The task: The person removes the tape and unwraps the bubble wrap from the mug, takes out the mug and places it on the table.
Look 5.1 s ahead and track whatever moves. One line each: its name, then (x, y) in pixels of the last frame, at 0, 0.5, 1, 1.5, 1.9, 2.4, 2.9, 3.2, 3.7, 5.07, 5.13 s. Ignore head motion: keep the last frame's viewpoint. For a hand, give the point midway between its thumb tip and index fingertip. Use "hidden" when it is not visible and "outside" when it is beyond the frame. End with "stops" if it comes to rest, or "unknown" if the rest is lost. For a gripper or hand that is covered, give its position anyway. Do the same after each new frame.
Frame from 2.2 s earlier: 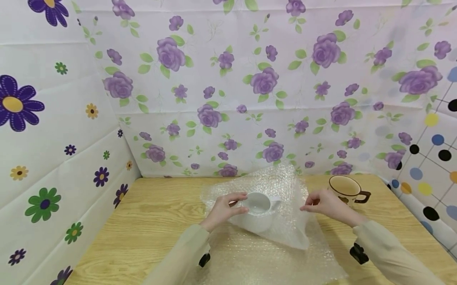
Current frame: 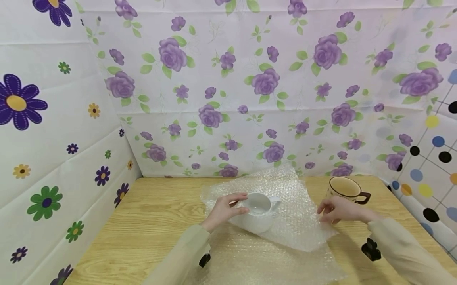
bubble wrap sheet: (267, 211) (267, 211) (267, 211) (267, 210) (267, 210) (267, 210) (266, 210) (265, 210) (264, 211) (262, 219) (262, 219)
left hand: (245, 202) (245, 202) (244, 202) (245, 202) (245, 202) (244, 202) (246, 201) (245, 201) (240, 198) (236, 239) (236, 243)
right hand: (314, 214) (303, 195) (279, 182) (266, 190) (264, 193) (263, 197) stops

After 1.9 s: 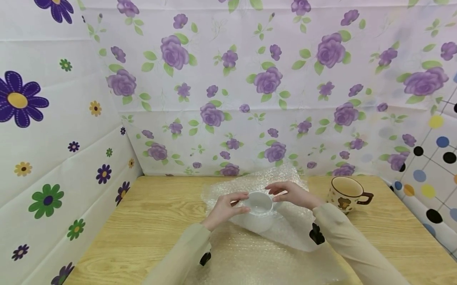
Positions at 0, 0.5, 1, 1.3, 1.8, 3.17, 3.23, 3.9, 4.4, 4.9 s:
bubble wrap sheet: (268, 210) (269, 210) (268, 210) (267, 210) (266, 211) (264, 218) stops
left hand: (246, 201) (246, 202) (247, 201) (246, 201) (242, 198) (237, 238) (237, 243) (234, 257) (232, 230) (226, 224)

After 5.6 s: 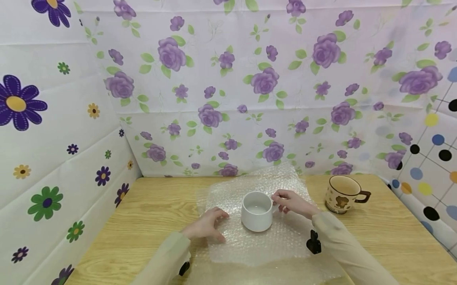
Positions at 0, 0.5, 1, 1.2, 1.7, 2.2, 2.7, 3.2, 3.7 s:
white ceramic mug: (257, 211) (258, 213) (259, 212) (262, 208) (281, 205) (308, 209) (329, 214) (347, 217) hidden
right hand: (269, 198) (272, 201) (274, 202) (279, 199) (298, 198) (327, 203) (348, 208) (366, 213) unknown

